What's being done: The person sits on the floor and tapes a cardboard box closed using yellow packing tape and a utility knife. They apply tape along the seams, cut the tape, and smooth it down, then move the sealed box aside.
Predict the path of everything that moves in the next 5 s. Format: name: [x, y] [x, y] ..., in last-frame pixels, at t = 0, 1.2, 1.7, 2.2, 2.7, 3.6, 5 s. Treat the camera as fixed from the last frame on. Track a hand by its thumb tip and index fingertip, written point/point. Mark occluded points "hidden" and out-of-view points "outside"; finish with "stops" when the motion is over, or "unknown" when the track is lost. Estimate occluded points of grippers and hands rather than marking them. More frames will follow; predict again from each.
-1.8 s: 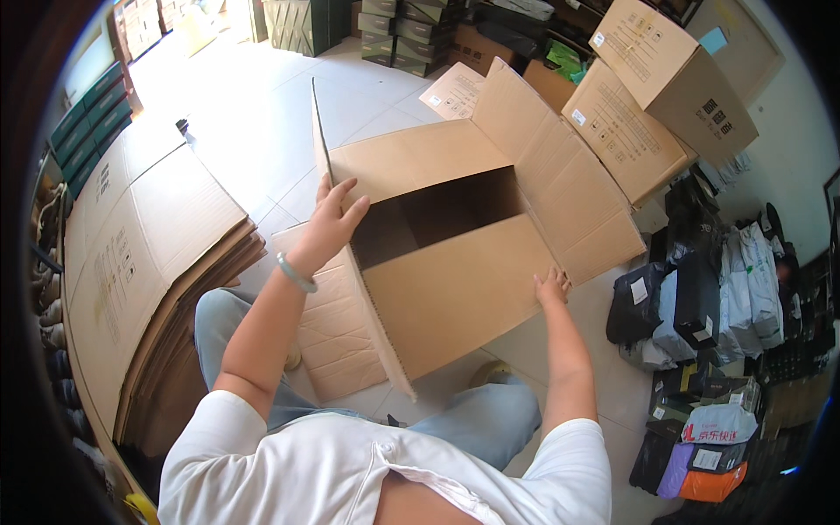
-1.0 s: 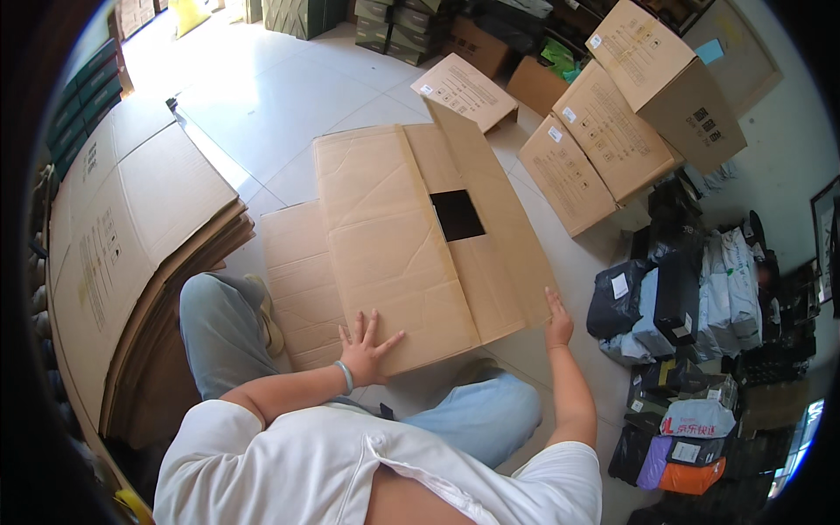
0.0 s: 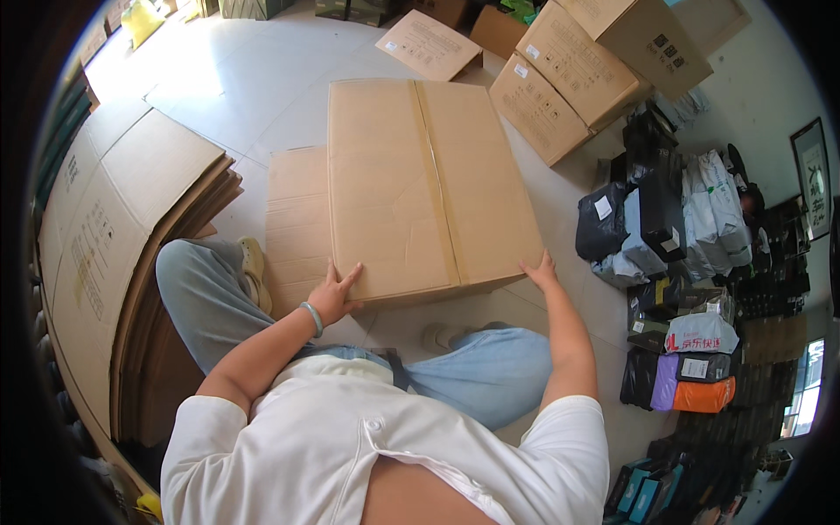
large brown cardboard box: [428, 186] [411, 177] [395, 171] [372, 189] [367, 202] [365, 193] [363, 188]
left hand: [358, 308]/[360, 265] [333, 209]/[328, 187] [286, 223]/[280, 202] [274, 287]/[256, 229] [267, 292]/[260, 238] [267, 275]/[257, 227] [272, 257]/[268, 245]
right hand: [519, 265]/[545, 247] [532, 238]/[537, 241] [480, 270]/[496, 268] [452, 309]/[481, 289] [446, 321]/[482, 279] [467, 299]/[471, 273] [442, 299]/[445, 289]

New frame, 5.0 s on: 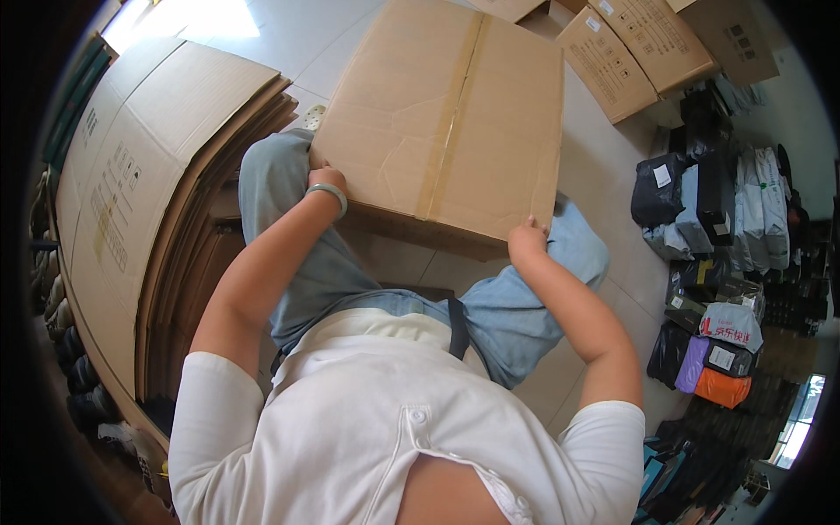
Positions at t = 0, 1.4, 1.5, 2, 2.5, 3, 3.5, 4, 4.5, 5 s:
yellow packing tape roll: [175, 472] [175, 472] [175, 472] [181, 473] [166, 384] [357, 186] [425, 204] [446, 199] [411, 240] [406, 241]
yellow and black utility knife: hidden hidden [159, 479] [170, 479] [151, 394] [334, 160] [426, 178] [390, 125] stops
left hand: [335, 186]/[329, 173] [395, 231]/[395, 227] [346, 249]/[350, 240] [183, 456]/[177, 472] [180, 377]/[171, 387] [382, 235]/[360, 212] [425, 238]/[418, 208] [383, 158]/[389, 153] [432, 288]/[415, 255] [426, 294]/[416, 259]
right hand: [515, 245]/[517, 235] [466, 220]/[450, 195] [466, 216]/[449, 190] [463, 211]/[444, 186] [453, 216]/[438, 196] [444, 220]/[435, 193] [447, 210]/[449, 195] [458, 214]/[481, 182] [442, 240]/[454, 208] [434, 250]/[440, 234]

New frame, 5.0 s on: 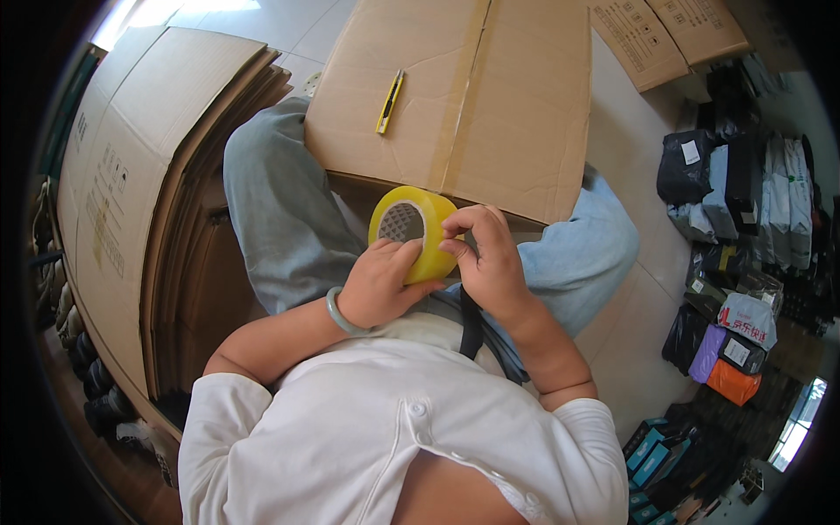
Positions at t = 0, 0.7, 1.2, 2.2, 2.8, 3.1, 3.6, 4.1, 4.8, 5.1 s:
yellow packing tape roll: [413, 235] [422, 238] [413, 240] [443, 238] [433, 236] stops
left hand: [438, 290]/[425, 252] [449, 279]/[420, 258] [445, 277]/[416, 255] [451, 250]/[445, 243] [446, 229]/[446, 234] stops
right hand: [447, 243]/[453, 228] [453, 235]/[457, 201] [461, 218]/[467, 205] [469, 196]/[473, 189] [451, 176]/[447, 162] [448, 176]/[443, 162] [444, 184]/[436, 161] [446, 168]/[457, 125] [473, 210]/[460, 172] [459, 210]/[440, 181]

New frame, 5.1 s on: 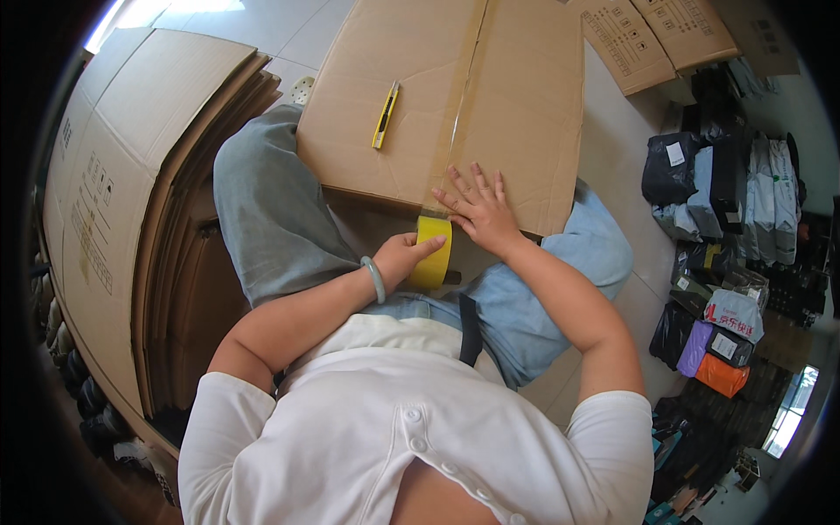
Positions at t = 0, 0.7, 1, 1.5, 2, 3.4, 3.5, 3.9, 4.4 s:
yellow and black utility knife: [386, 115] [386, 115] [386, 115] [386, 115] [386, 115] [454, 223] [454, 225] [459, 224] [406, 222]
left hand: [443, 238]/[442, 248] [439, 238]/[437, 243] [445, 255]/[439, 252] [434, 246]/[422, 261] [431, 240]/[407, 220] [430, 223]/[431, 229] [431, 223]/[431, 229] [432, 223]/[431, 230] [412, 238]/[406, 234]
right hand: [452, 218]/[434, 191] [458, 215]/[424, 207] [458, 215]/[420, 208] [458, 218]/[420, 208] [454, 215]/[434, 189] [459, 231]/[479, 236] [458, 231]/[479, 237] [463, 230]/[481, 235] [418, 234]/[423, 226]

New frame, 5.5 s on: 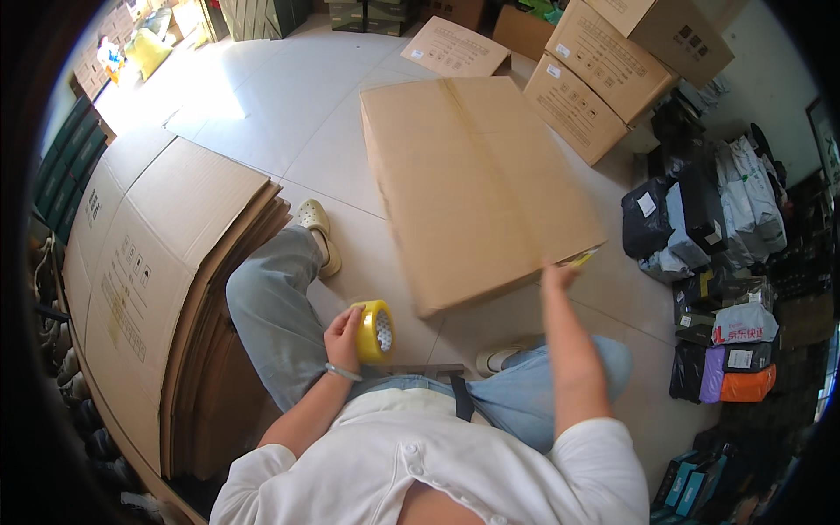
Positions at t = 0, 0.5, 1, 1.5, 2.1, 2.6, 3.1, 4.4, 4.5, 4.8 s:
large brown cardboard box: [475, 184] [523, 180] [528, 190] [552, 229] [557, 221] [548, 217] [557, 221] [482, 224] stops
yellow packing tape roll: [373, 332] [366, 340] [371, 337] [385, 333] [412, 138] [416, 131] [428, 115] [314, 252] [312, 253] [318, 214]
yellow and black utility knife: [579, 261] [459, 170] [453, 232] [567, 309] [559, 339] [549, 341] [565, 334] [568, 307] [568, 307] [544, 275]
left hand: [350, 313]/[355, 309] [353, 321]/[360, 319] [360, 321]/[366, 318] [374, 302]/[381, 297] [410, 120]/[407, 120] [428, 115]/[418, 118] [455, 105]/[427, 96] [342, 242]/[311, 227] [338, 245]/[309, 231] [314, 201]/[313, 197]
right hand: [542, 260]/[562, 264] [436, 192]/[464, 183] [442, 252]/[470, 223] [531, 300]/[545, 312] [539, 322]/[541, 337] [527, 328]/[531, 341] [535, 325]/[543, 338] [548, 317]/[561, 322] [547, 316]/[560, 321] [540, 289]/[548, 293]

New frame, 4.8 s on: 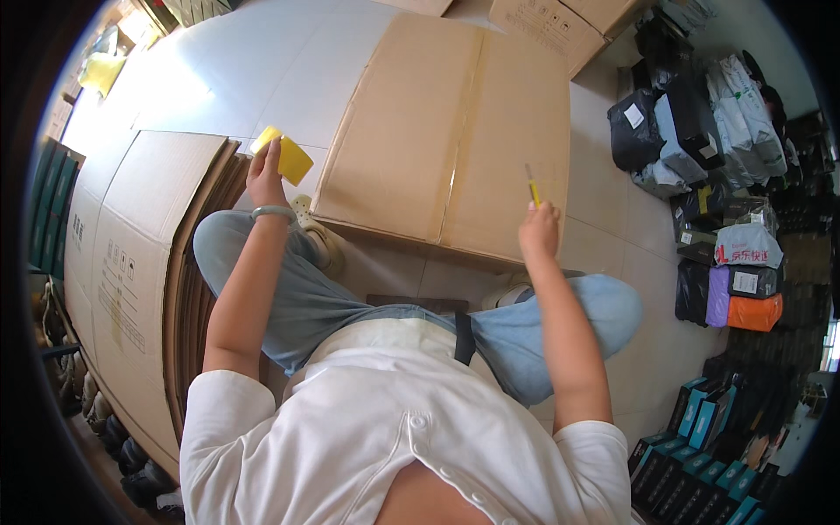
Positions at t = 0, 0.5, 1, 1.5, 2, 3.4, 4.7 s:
yellow packing tape roll: [282, 155] [333, 219] [381, 246] [396, 263] [399, 269] [424, 262] [432, 282]
yellow and black utility knife: [533, 189] [500, 199] [499, 187] stops
left hand: [275, 143]/[277, 140] [335, 204]/[341, 199] [385, 247]/[387, 242] [402, 270]/[401, 264] [408, 274]/[407, 268] [436, 260]/[437, 245] [450, 262]/[444, 287]
right hand: [530, 205]/[540, 209] [497, 228]/[515, 199] [439, 244]/[452, 201] [435, 237]/[432, 206] [436, 233]/[433, 212] [463, 229]/[459, 220] [452, 214]/[457, 210]

